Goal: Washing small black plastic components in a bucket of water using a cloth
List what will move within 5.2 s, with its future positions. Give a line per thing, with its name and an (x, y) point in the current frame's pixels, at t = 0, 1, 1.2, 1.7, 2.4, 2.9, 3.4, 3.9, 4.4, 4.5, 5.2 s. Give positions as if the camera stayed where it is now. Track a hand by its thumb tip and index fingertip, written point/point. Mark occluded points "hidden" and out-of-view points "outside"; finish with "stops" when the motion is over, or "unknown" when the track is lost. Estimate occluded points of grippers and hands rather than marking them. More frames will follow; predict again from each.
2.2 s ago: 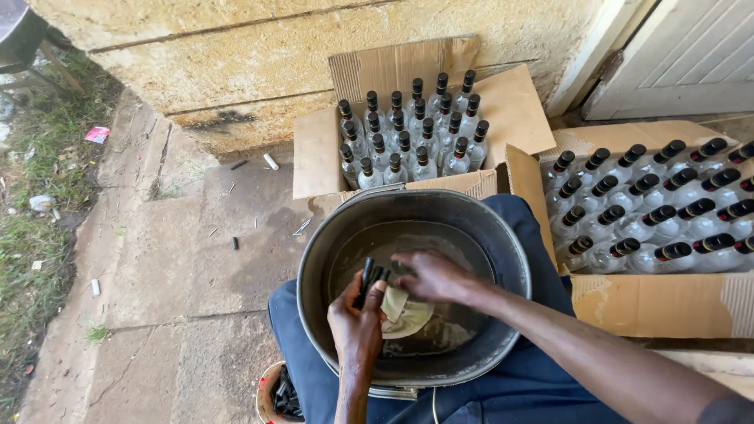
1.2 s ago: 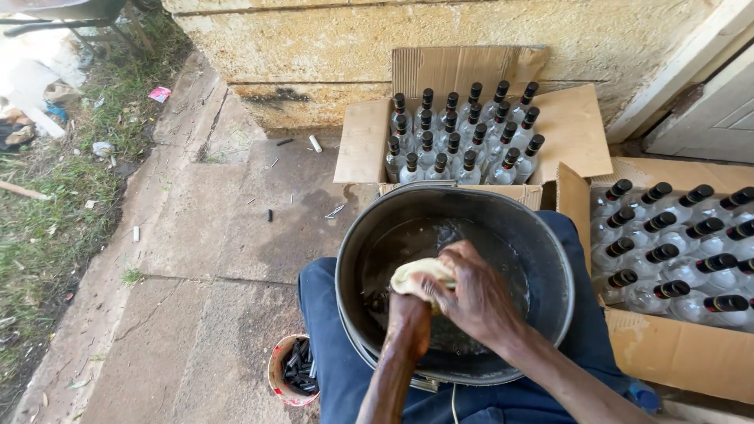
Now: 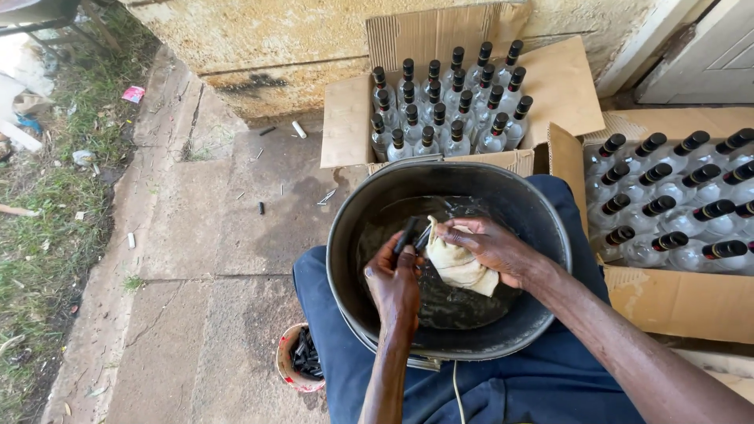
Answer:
cream washing cloth: (459, 261) (471, 287) stops
bunch of black plastic tubes: (411, 238) (414, 243) (414, 244) (420, 247) (426, 240) (412, 208) (396, 232) (266, 361) hidden hidden hidden
single black plastic tube: hidden hidden hidden hidden hidden (486, 266) (491, 265) (487, 266) (470, 285) (455, 289) (394, 235)
left hand: (408, 251)/(404, 237) (405, 259)/(405, 247) (414, 255)/(420, 241) (415, 254)/(412, 225) (416, 247)/(413, 231) (393, 208)/(393, 193) (380, 235)/(382, 222) (258, 373)/(250, 369) (259, 290)/(250, 279) (347, 270)/(340, 249) (390, 249)/(394, 222)
right hand: (439, 233)/(437, 239) (431, 223)/(422, 223) (428, 242)/(421, 232) (430, 250)/(429, 242) (442, 243)/(443, 232) (499, 276)/(492, 261) (502, 279)/(501, 260) (499, 277)/(503, 259) (484, 294)/(475, 281) (470, 295)/(458, 287) (429, 232)/(431, 240)

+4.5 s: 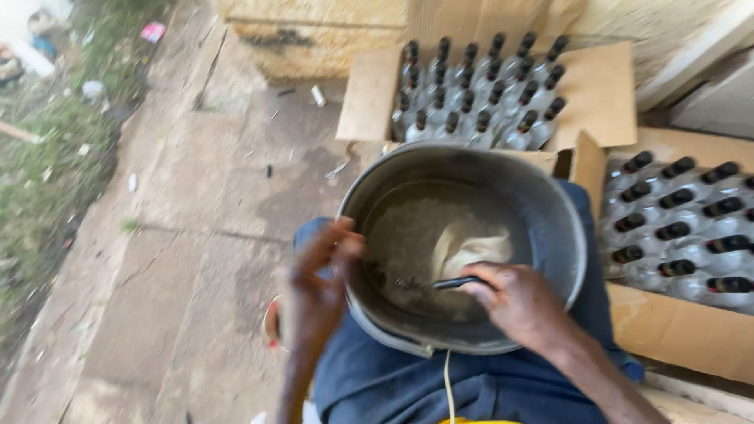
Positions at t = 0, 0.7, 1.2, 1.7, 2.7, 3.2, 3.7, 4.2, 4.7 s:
cream washing cloth: (471, 251) (471, 251) (470, 303) (437, 230) (438, 240) (465, 278) (464, 292) (469, 299) (456, 301)
single black plastic tube: (456, 283) (401, 221) (408, 230) hidden hidden (430, 242) (461, 213) (415, 210) (257, 314)
left hand: (354, 246)/(349, 224) (395, 233)/(403, 207) (414, 241)/(409, 229) (432, 239)/(441, 227) (417, 244)/(425, 245) (421, 242)/(425, 232) (449, 207)/(442, 190) (413, 207)/(409, 196) (250, 322)/(244, 318)
right hand: (471, 290)/(459, 281) (435, 223)/(434, 232) (442, 294)/(451, 295) (434, 246)/(436, 227) (431, 259)/(445, 228) (445, 242)/(441, 241) (459, 309)/(458, 281) (465, 316)/(462, 286) (461, 318)/(462, 285)

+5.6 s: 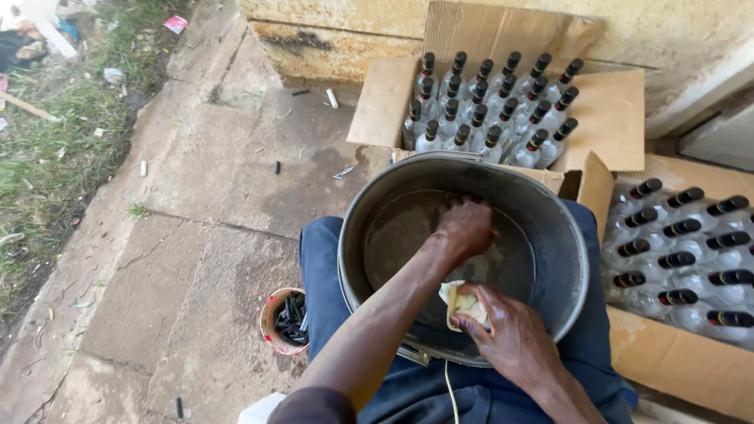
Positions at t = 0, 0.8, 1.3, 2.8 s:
left hand: (492, 235)/(480, 225) (465, 272)/(458, 275) (451, 274)/(448, 273) (470, 234)/(469, 242)
right hand: (457, 323)/(460, 291) (463, 316)/(465, 284) (469, 308)/(472, 279) (455, 317)/(455, 289)

